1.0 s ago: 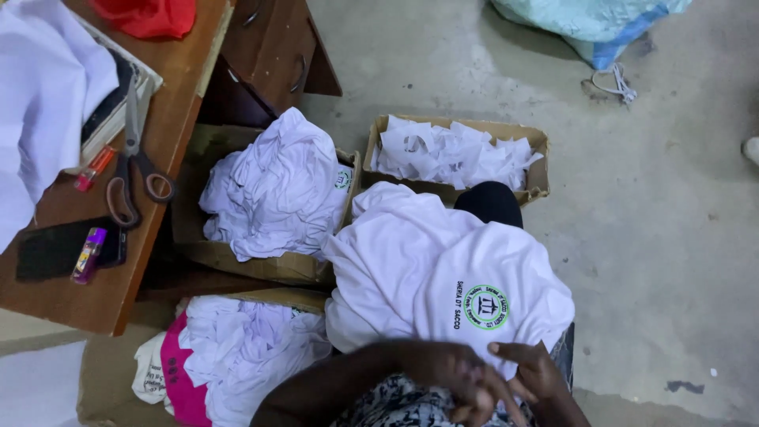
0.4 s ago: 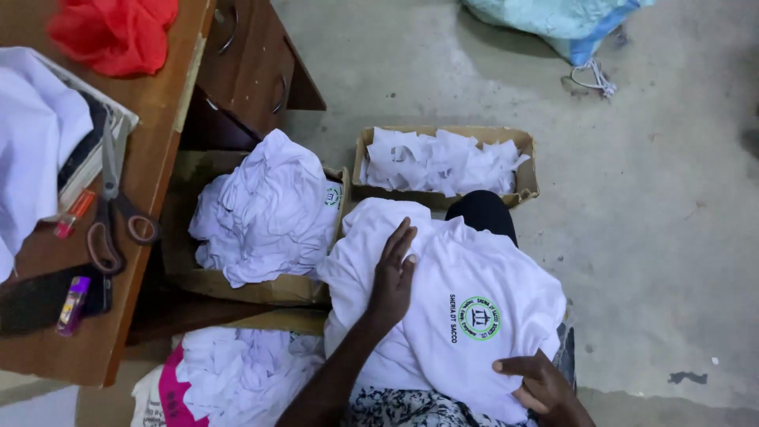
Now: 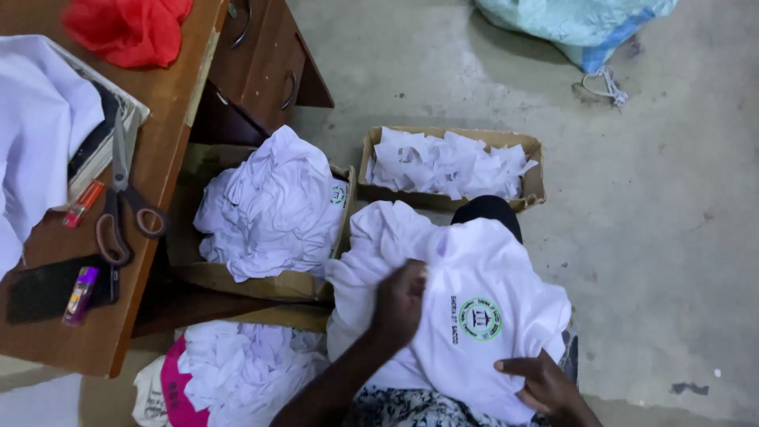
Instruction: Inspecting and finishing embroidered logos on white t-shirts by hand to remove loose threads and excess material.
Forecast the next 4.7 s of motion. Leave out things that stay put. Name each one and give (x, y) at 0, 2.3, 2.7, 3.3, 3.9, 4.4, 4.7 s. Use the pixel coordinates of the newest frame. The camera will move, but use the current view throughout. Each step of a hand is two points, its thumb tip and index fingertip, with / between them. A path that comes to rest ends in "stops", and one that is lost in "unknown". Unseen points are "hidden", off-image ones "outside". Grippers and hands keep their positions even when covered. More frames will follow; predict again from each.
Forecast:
white t-shirt with green logo: (453, 299) hidden (432, 298) (437, 287) (428, 289) stops
purple lighter: (79, 295) (86, 270) (10, 295) (438, 309) (437, 319) hidden hidden
left hand: (423, 291)/(432, 278) (87, 281)/(72, 257) (7, 306)/(27, 293) (449, 312)/(447, 323) (437, 306)/(443, 334) (436, 305)/(443, 330) (434, 296)/(436, 325)

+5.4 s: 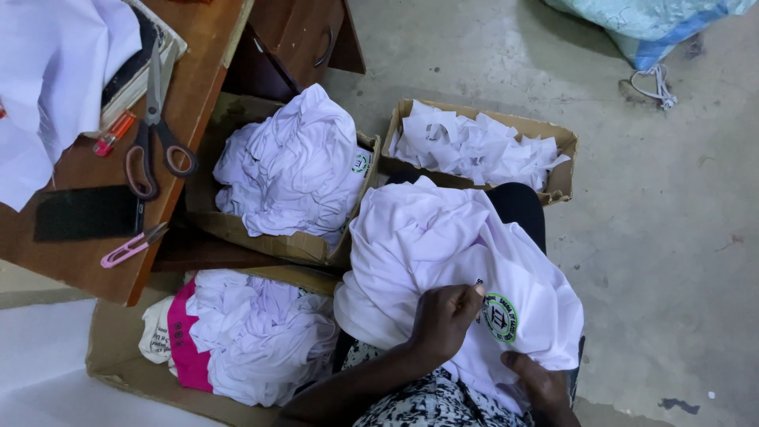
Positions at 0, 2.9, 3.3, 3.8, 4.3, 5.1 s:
white t-shirt with green logo: (453, 270) (518, 254) stops
pink thread snips: (133, 246) (171, 247) hidden hidden hidden hidden
white t-shirt with green logo: (292, 167) (292, 167) (283, 162) (319, 277) (364, 280) (437, 285)
left hand: (482, 290)/(465, 318) (200, 252)/(212, 251) (298, 176)/(299, 178) (404, 309)/(404, 314) (413, 280)/(415, 272) (473, 348)/(485, 308)

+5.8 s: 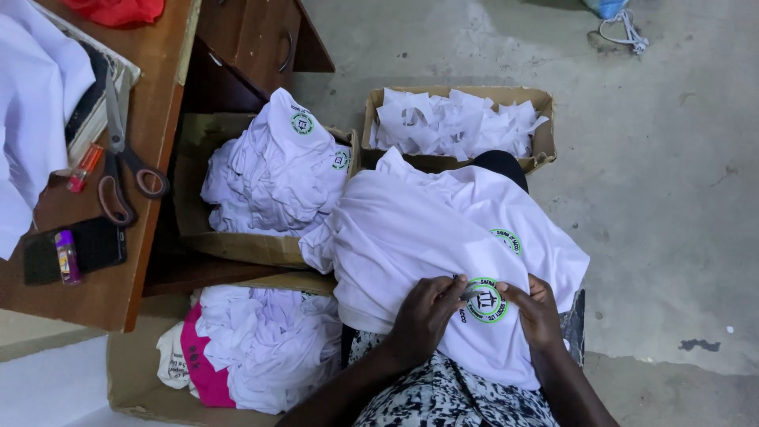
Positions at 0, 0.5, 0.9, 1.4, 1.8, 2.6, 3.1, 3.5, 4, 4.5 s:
right hand: (499, 285)/(495, 284) (499, 285)/(495, 285) (499, 287)/(494, 284) (497, 290)/(494, 291) (495, 290)/(493, 295) (496, 289)/(494, 291) (501, 286)/(495, 286) (499, 288)/(495, 291) (509, 300)/(511, 283) (506, 303)/(513, 288)

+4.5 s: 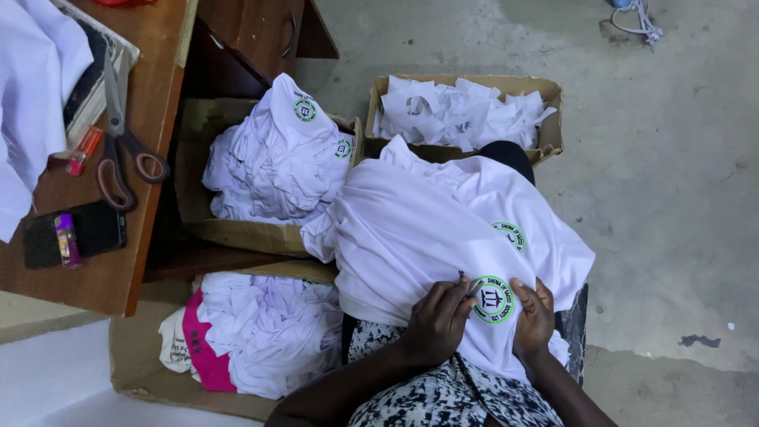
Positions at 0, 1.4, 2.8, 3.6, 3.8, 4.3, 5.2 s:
pink thread snips: (471, 291) (484, 306) hidden hidden (488, 306) (488, 309) hidden
left hand: (474, 300)/(469, 281) (485, 310)/(484, 289) (483, 307)/(487, 290) (482, 308)/(483, 291) (487, 316)/(485, 293) stops
right hand: (509, 300)/(517, 285) (512, 281)/(505, 271) (509, 281)/(502, 275) (509, 284)/(502, 281) (509, 284)/(505, 292) (509, 284)/(505, 284) (507, 286)/(513, 312)

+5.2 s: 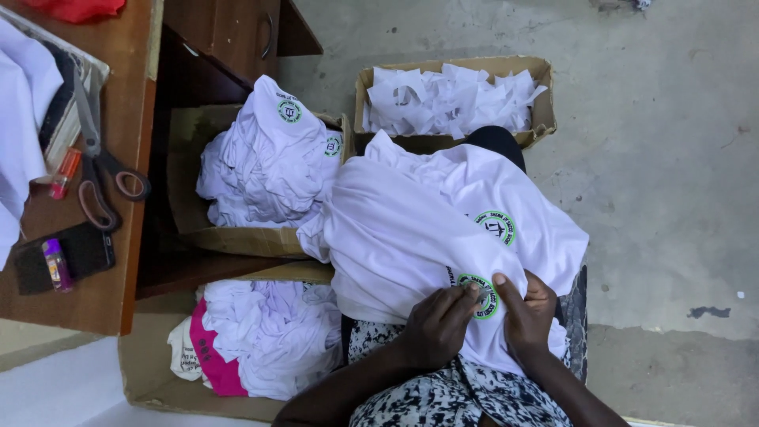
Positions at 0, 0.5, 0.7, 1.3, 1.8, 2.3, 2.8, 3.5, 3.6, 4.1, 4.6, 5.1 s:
right hand: (496, 276)/(505, 302) (499, 274)/(499, 290) (500, 267)/(496, 280) (498, 265)/(497, 275) (498, 266)/(497, 279) (498, 267)/(495, 275) (498, 267)/(498, 282) (498, 266)/(497, 284) (497, 266)/(498, 283) (495, 269)/(494, 282) (495, 269)/(494, 286) (496, 270)/(499, 289)

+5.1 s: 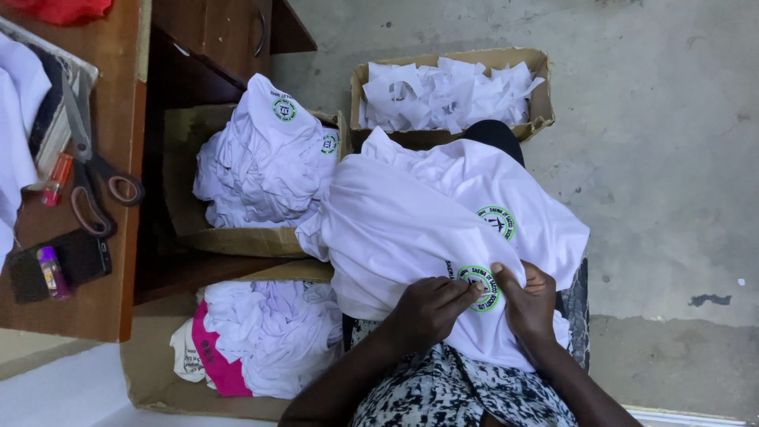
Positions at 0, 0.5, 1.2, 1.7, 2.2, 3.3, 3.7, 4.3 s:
pink thread snips: hidden (449, 270) (490, 317) (480, 291) hidden hidden hidden hidden
white t-shirt with green logo: (417, 247) (412, 241) (423, 248) (427, 238) (426, 268) (425, 259) stops
left hand: (464, 295)/(481, 286) (449, 281)/(454, 262) (490, 323)/(490, 296) (480, 300)/(475, 272) (488, 360)/(499, 345) (488, 336)/(496, 319) stops
right hand: (494, 266)/(497, 285) (477, 299)/(470, 285) (528, 281)/(520, 290) (520, 271)/(505, 266) (494, 313)/(491, 320) (499, 307)/(500, 309) (500, 308)/(504, 311) (498, 307)/(519, 316)

